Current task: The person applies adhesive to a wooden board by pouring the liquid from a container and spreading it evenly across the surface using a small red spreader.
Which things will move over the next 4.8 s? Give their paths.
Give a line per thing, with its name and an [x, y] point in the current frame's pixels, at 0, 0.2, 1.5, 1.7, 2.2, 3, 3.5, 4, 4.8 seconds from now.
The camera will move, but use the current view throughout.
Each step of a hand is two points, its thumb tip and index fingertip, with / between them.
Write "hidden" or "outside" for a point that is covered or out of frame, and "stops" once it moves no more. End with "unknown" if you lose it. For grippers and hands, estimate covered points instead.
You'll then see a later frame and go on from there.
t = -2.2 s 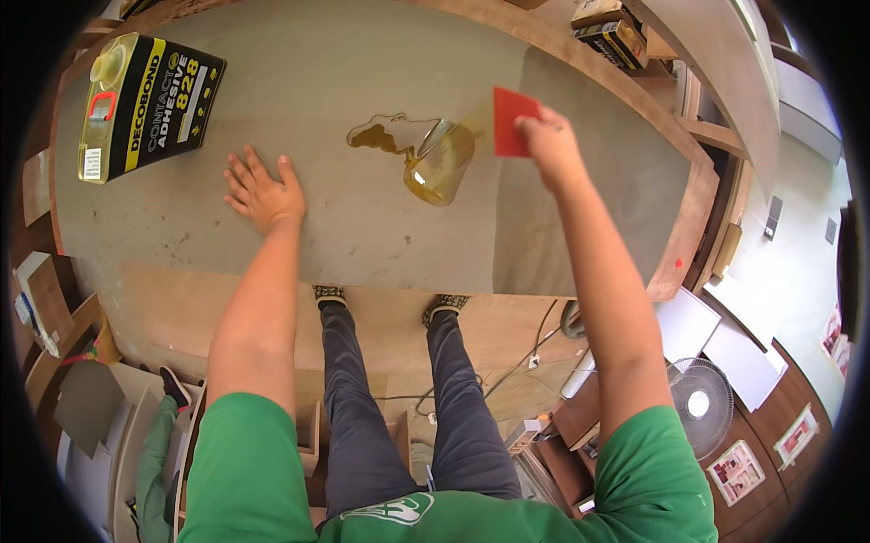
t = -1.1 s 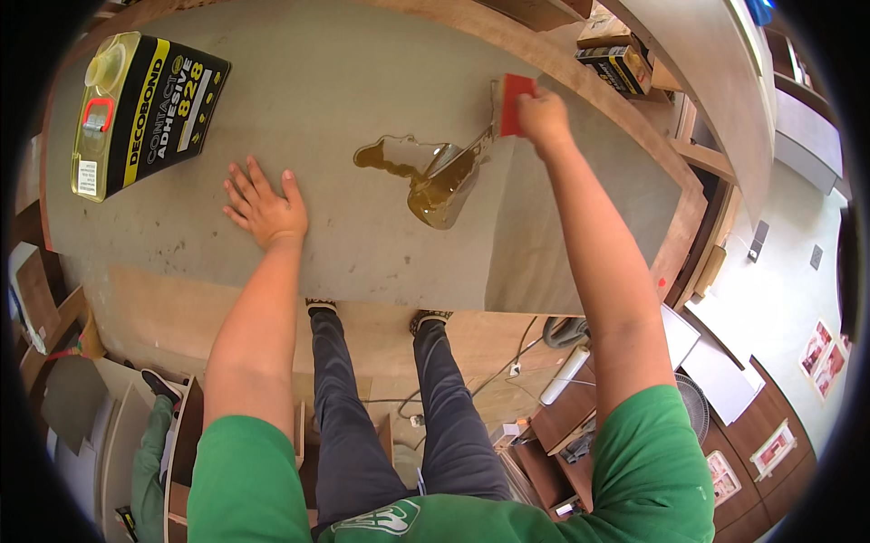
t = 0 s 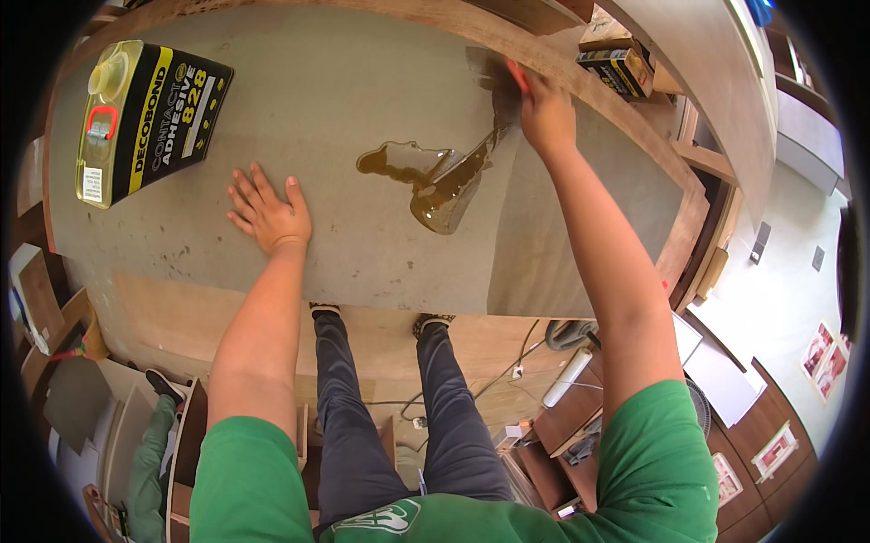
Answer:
small red plastic spreader: [519, 77] [510, 123] [483, 39] [482, 67] [465, 78] [492, 120] [520, 128] [507, 90] [480, 293]
right hand: [525, 93]/[521, 79] [526, 129]/[523, 117] [477, 49]/[479, 45] [490, 84]/[492, 70] [481, 62]/[480, 73] [502, 138]/[493, 118] [530, 153]/[518, 132] [530, 109]/[512, 90] [493, 311]/[485, 289]

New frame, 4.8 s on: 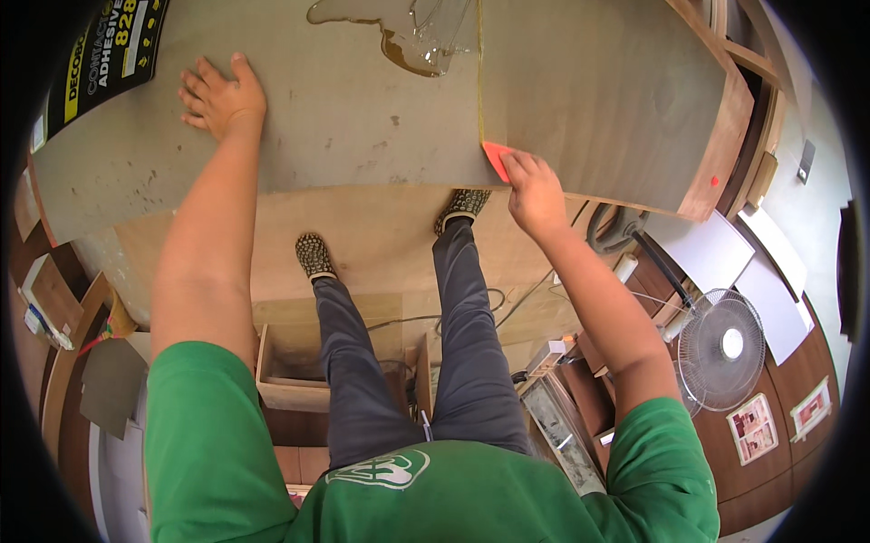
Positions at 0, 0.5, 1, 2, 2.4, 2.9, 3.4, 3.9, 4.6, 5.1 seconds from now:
small red plastic spreader: [499, 160] [505, 148] [527, 60] outside outside [481, 112] [471, 208] outside [443, 31] [438, 221]
right hand: [518, 184]/[505, 155] [514, 169]/[502, 141] [526, 54]/[523, 47] outside outside [507, 135]/[484, 105] [477, 221]/[460, 197] [450, 4]/outside [473, 51]/[449, 25] [463, 236]/[444, 210]

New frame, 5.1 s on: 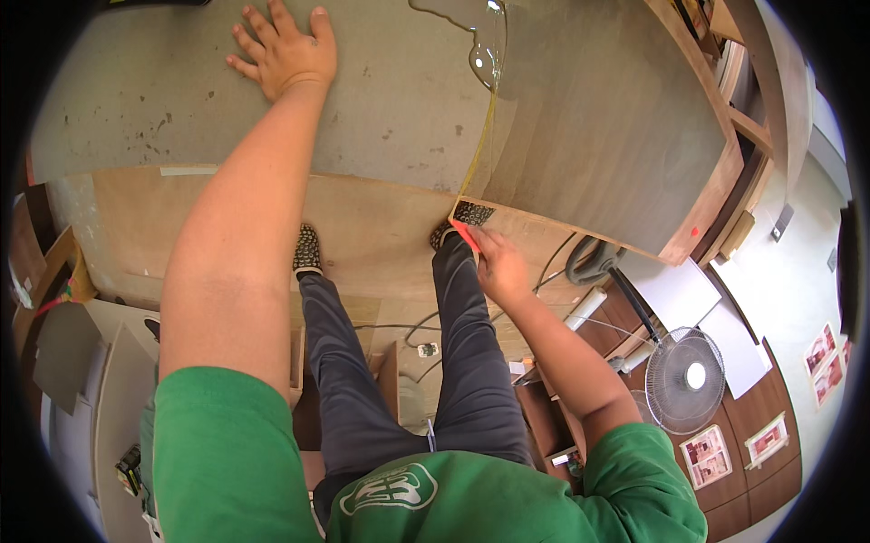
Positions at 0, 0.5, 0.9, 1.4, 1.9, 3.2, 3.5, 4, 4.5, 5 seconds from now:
small red plastic spreader: [465, 235] [517, 10] outside outside outside outside outside outside outside outside
right hand: [486, 253]/[474, 226] [539, 35]/[532, 12] outside outside outside outside outside outside outside outside

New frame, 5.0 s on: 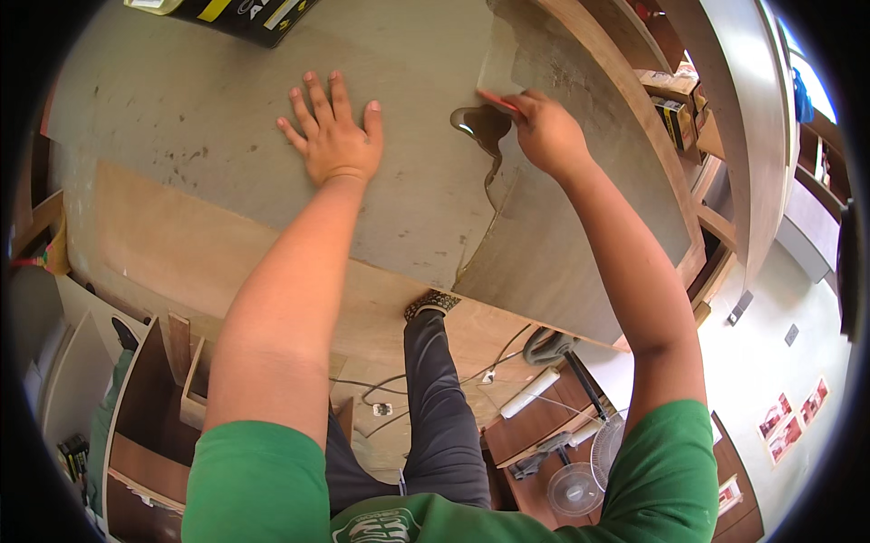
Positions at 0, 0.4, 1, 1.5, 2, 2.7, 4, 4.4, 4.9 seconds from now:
small red plastic spreader: [502, 103] [540, 101] [513, 170] [469, 271] [489, 296] [491, 262] [467, 51] [512, 136] [544, 91]
right hand: [525, 116]/[507, 101] [551, 118]/[541, 104] [528, 190]/[518, 170] [479, 295]/[476, 269] [491, 310]/[486, 289] [491, 275]/[491, 262] [494, 64]/[491, 46] [528, 162]/[523, 140] [556, 81]/[551, 81]

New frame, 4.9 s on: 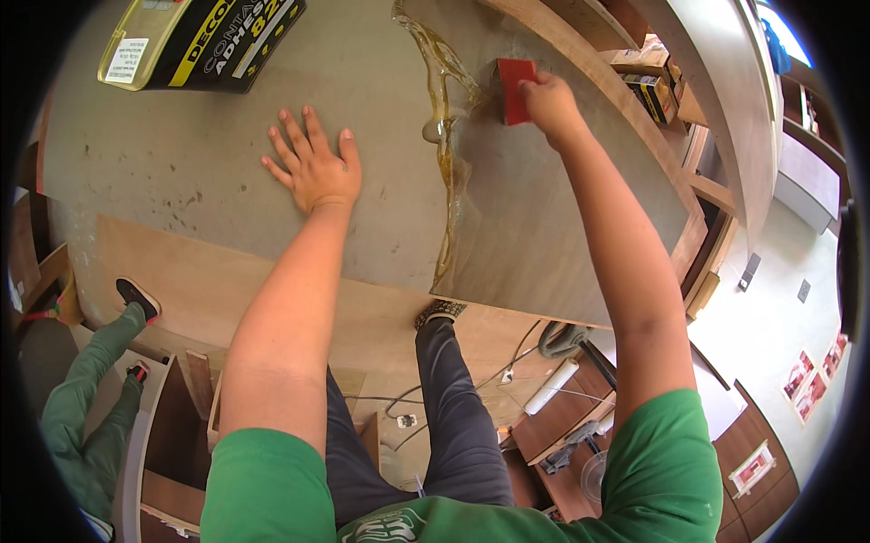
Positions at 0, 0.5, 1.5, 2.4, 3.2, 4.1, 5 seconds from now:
small red plastic spreader: [517, 90] [514, 31] [525, 27] [600, 176] [514, 336] [454, 442] [521, 207]
right hand: [526, 78]/[523, 79] [510, 28]/[508, 33] [556, 23]/[525, 15] [616, 187]/[608, 170] [515, 347]/[512, 333] [444, 446]/[444, 433] [528, 223]/[528, 201]

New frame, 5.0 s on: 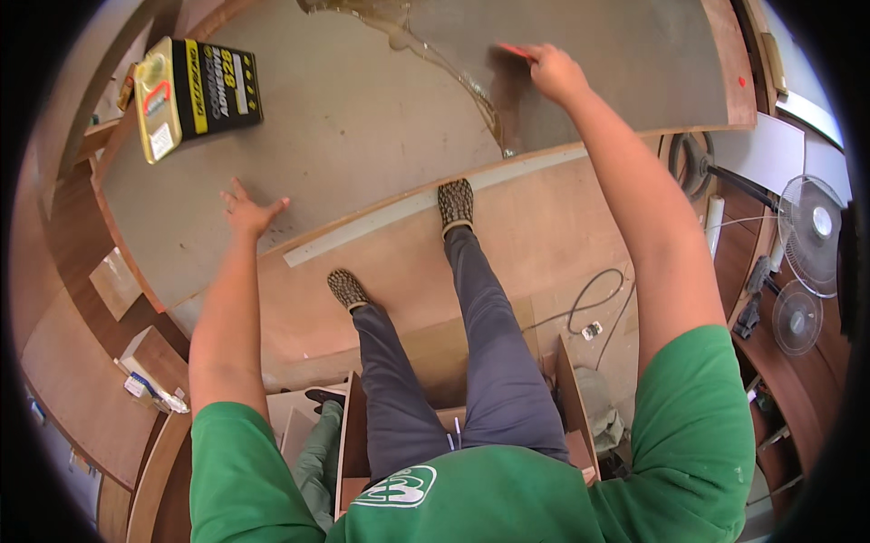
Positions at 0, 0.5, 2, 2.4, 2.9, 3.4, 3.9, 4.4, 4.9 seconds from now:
small red plastic spreader: [518, 53] [499, 86] [474, 101] [510, 198] [438, 32] outside outside [444, 65] [474, 167]
right hand: [533, 60]/[521, 46] [526, 95]/[505, 81] [498, 107]/[480, 95] [527, 208]/[510, 192] [451, 37]/[448, 32] outside outside [462, 65]/[448, 59] [494, 175]/[479, 164]

